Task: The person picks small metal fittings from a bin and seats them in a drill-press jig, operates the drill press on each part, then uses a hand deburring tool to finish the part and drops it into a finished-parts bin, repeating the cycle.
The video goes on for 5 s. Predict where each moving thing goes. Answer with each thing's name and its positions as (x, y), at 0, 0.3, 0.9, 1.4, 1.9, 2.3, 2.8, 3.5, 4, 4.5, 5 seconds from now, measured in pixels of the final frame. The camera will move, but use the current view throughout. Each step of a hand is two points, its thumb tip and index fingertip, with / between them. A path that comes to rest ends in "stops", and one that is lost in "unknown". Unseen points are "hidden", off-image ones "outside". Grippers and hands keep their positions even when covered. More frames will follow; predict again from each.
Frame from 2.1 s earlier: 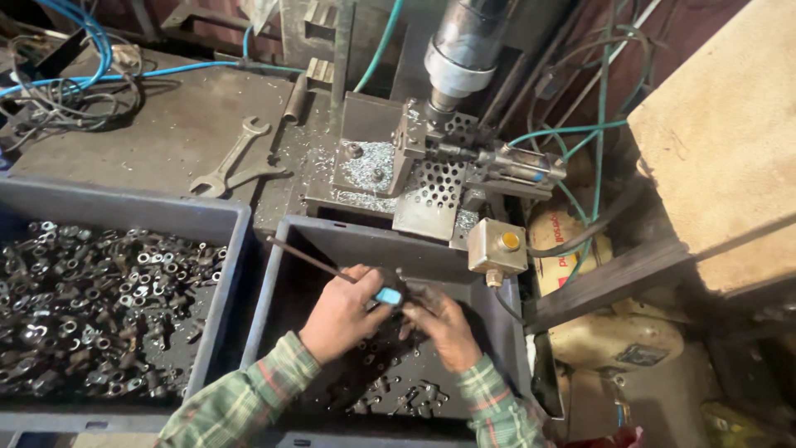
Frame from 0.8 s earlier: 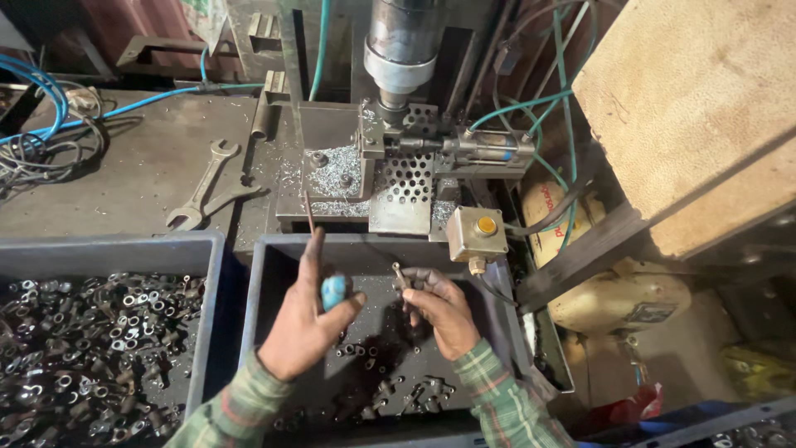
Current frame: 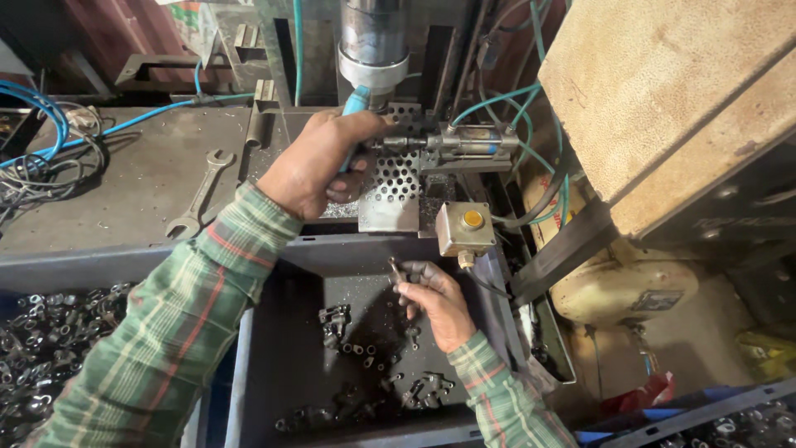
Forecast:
blue-handled deburring tool: (354, 109) (363, 111) (333, 111) (320, 130) (276, 268) (85, 402) (105, 391) (45, 344) (57, 328) (70, 311) (84, 293)
small metal fitting: (371, 135) (371, 135) (371, 135) (359, 147) hidden hidden hidden hidden hidden hidden hidden
small metal fitting: (398, 274) (398, 271) (396, 270) (403, 239) (393, 167) (381, 143) (373, 136) stops
left hand: (379, 123)/(378, 136) (385, 127)/(388, 142) (361, 118)/(348, 138) (346, 133)/(335, 156) (304, 278)/(289, 266) (127, 404)/(98, 390) (144, 392)/(106, 384) (89, 341)/(61, 351) (92, 321)/(63, 311) (91, 327)/(65, 318) (134, 290)/(107, 282)
right hand: (404, 286)/(398, 273) (403, 285)/(399, 273) (406, 286)/(399, 267) (410, 255)/(410, 230) (403, 177)/(406, 158) (388, 142)/(393, 138) (453, 213)/(467, 206) (376, 284)/(382, 262) (372, 307)/(376, 288) (372, 306)/(376, 287) (369, 309)/(372, 293)

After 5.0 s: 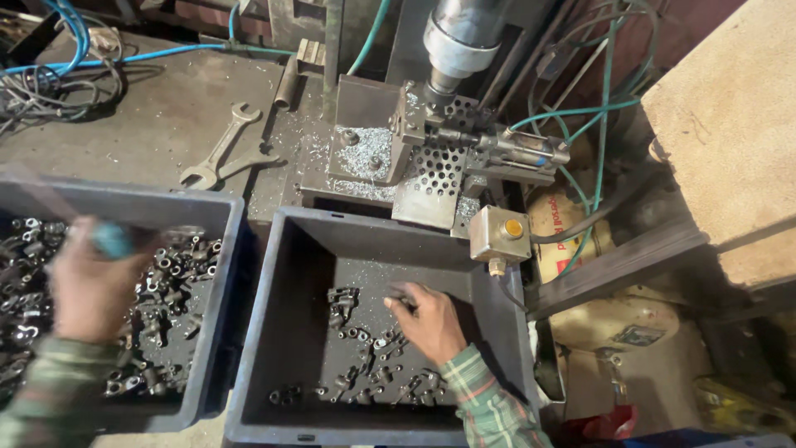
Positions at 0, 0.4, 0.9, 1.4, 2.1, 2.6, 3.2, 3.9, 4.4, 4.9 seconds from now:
blue-handled deburring tool: (99, 233) (352, 278) (335, 269) (334, 270) (332, 270) (339, 241) (440, 136) (402, 144) (145, 267) (61, 318)
small metal fitting: (434, 127) (434, 127) (434, 127) (434, 127) (434, 127) (434, 127) (428, 140) (422, 154) (330, 312) hidden
small metal fitting: (152, 240) (383, 293) (400, 282) (411, 272) (440, 249) (435, 256) (437, 257) (428, 257) (441, 215) (435, 134)
left hand: (152, 239)/(124, 226) (373, 299)/(359, 284) (354, 287)/(337, 240) (344, 285)/(324, 223) (342, 281)/(335, 233) (360, 245)/(349, 227) (426, 151)/(418, 141) (417, 159)/(402, 142) (153, 272)/(162, 248) (84, 306)/(85, 283)
right hand: (389, 303)/(393, 286) (392, 309)/(383, 281) (413, 287)/(401, 274) (422, 281)/(415, 273) (444, 271)/(444, 243) (440, 275)/(438, 251) (442, 274)/(437, 254) (436, 278)/(431, 257) (444, 224)/(441, 211) (444, 135)/(449, 131)

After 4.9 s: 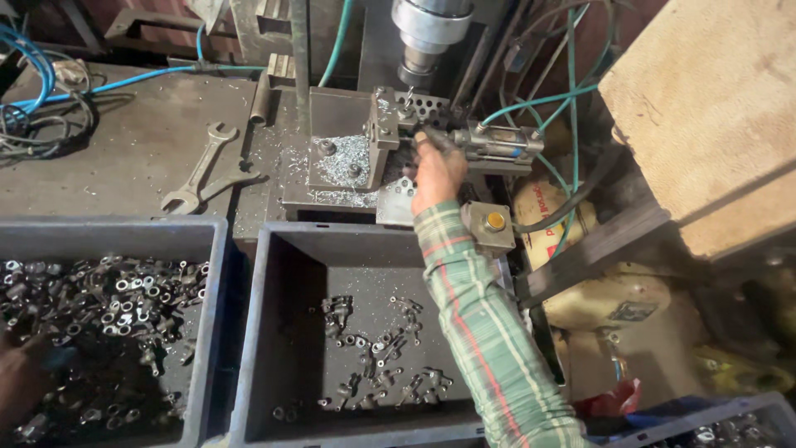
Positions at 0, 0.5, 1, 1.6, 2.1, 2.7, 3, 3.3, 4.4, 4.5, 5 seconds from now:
blue-handled deburring tool: (56, 356) (54, 358) (53, 352) (58, 347) (73, 328) (358, 295) (372, 299) (353, 291) stops
small metal fitting: hidden hidden hidden hidden (142, 308) (382, 263) (392, 273) (392, 272) (380, 271) (382, 270) (384, 261)
left hand: (78, 342)/(77, 318) (78, 343)/(80, 321) (75, 342)/(78, 323) (66, 339)/(70, 323) (135, 314)/(116, 310) (367, 296)/(368, 279) (368, 310)/(379, 264) (362, 290)/(356, 255) stops
right hand: (420, 135)/(425, 130) (414, 134)/(413, 133) (483, 224)/(490, 217) (472, 230)/(497, 234) (433, 258)/(451, 230) (405, 265)/(387, 261) (403, 265)/(390, 256) (408, 273)/(382, 266) (389, 288)/(379, 262) (388, 286)/(380, 261) (390, 277)/(382, 254)

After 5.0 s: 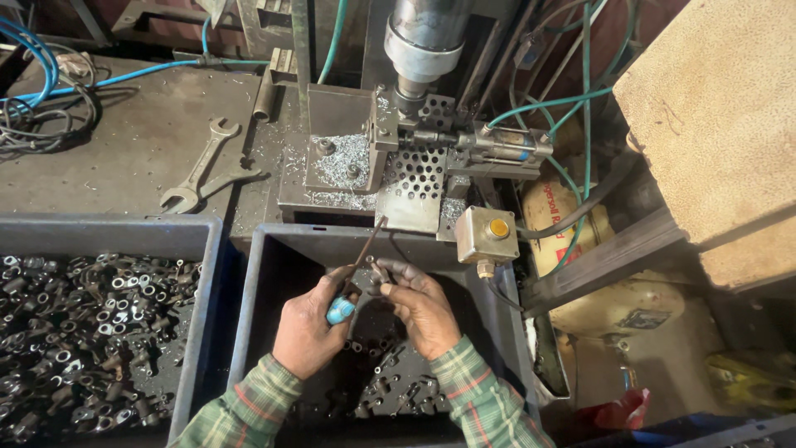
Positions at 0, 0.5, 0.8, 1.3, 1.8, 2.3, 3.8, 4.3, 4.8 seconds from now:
blue-handled deburring tool: (343, 299) (351, 295) (382, 206) (435, 152) (417, 119) (375, 172) (83, 357) (82, 356) (70, 335)
small metal fitting: (407, 132) (407, 132) (407, 132) (403, 151) (400, 169) (396, 189) hidden hidden hidden
small metal fitting: (378, 274) (379, 271) (379, 277) (382, 265) (383, 261) (421, 217) (409, 131) stops
left hand: (355, 301)/(350, 267) (370, 291)/(362, 258) (391, 212)/(382, 190) (409, 166)/(404, 155) (400, 142)/(397, 131) (387, 200)/(375, 183) (93, 366)/(82, 355) (93, 366)/(71, 360) (94, 344)/(61, 342)
right hand: (385, 288)/(378, 264) (391, 280)/(385, 261) (390, 285)/(383, 266) (395, 281)/(387, 264) (398, 277)/(389, 260) (435, 250)/(432, 226) (477, 226)/(499, 230) (393, 261)/(401, 239) (389, 272)/(395, 254)

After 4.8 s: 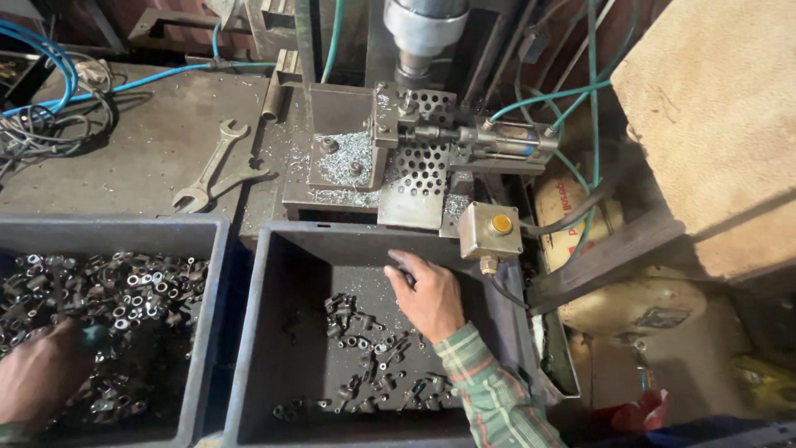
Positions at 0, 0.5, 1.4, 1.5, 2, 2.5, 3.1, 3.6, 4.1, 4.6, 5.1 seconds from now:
blue-handled deburring tool: (87, 332) (240, 302) (329, 276) (330, 277) (334, 283) (337, 283) (336, 285) (337, 285) (367, 202) (413, 139) (378, 141)
small metal fitting: (407, 127) (407, 127) (407, 127) (407, 127) (407, 127) (407, 127) (407, 127) (407, 127) (407, 127) (403, 144) (399, 161)
small metal fitting: hidden (282, 274) (383, 255) (383, 255) (384, 257) (385, 256) (384, 256) (384, 254) (389, 253) stops
left hand: (109, 341)/(79, 340) (276, 290)/(270, 274) (343, 282)/(320, 234) (345, 283)/(324, 235) (347, 288)/(338, 244) (351, 286)/(342, 246) (351, 289)/(342, 248) (353, 287)/(344, 249) (376, 208)/(373, 173) (401, 155)/(391, 149) (397, 167)/(380, 161)
right hand: (388, 269)/(394, 252) (377, 282)/(372, 257) (398, 264)/(391, 251) (398, 263)/(392, 250) (398, 265)/(393, 253) (399, 264)/(394, 253) (397, 264)/(393, 253) (398, 262)/(393, 251) (401, 259)/(396, 248) stops

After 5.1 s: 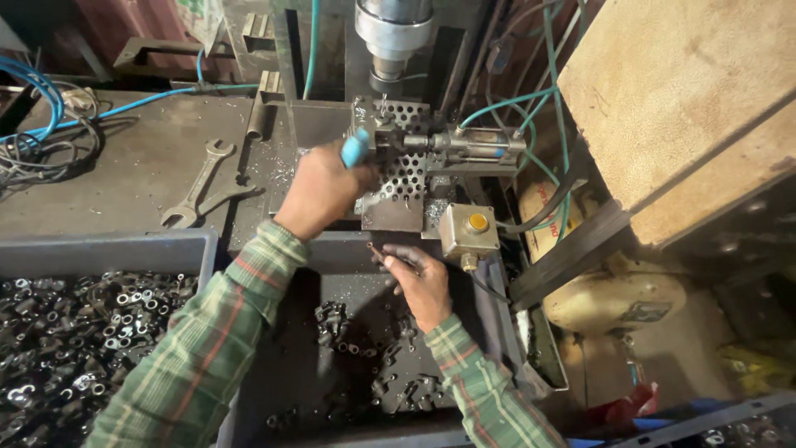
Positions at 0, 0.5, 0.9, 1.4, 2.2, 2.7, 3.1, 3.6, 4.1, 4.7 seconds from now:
blue-handled deburring tool: (356, 149) (121, 311) (134, 371) (126, 378) (119, 380) (123, 378) (99, 337) (310, 279) (322, 300) (326, 302)
small metal fitting: (378, 168) (360, 296) hidden hidden hidden hidden hidden hidden hidden hidden
small metal fitting: (377, 253) (392, 200) (385, 141) stops
small metal fitting: hidden hidden hidden hidden hidden hidden (152, 323) (344, 285) (348, 281) (338, 289)
left hand: (374, 172)/(359, 168) (138, 315)/(125, 305) (118, 394)/(138, 360) (117, 392)/(127, 370) (114, 381)/(118, 374) (132, 395)/(130, 367) (153, 343)/(145, 336) (348, 305)/(341, 283) (341, 313)/(322, 264) (334, 317)/(328, 274)
right hand: (390, 261)/(385, 250) (402, 213)/(400, 201) (395, 142)/(399, 135) (410, 179)/(422, 176) (455, 234)/(472, 216) (393, 241)/(403, 228) (357, 271)/(358, 257) (336, 322)/(333, 264) (357, 283)/(348, 250) (348, 293)/(337, 266)

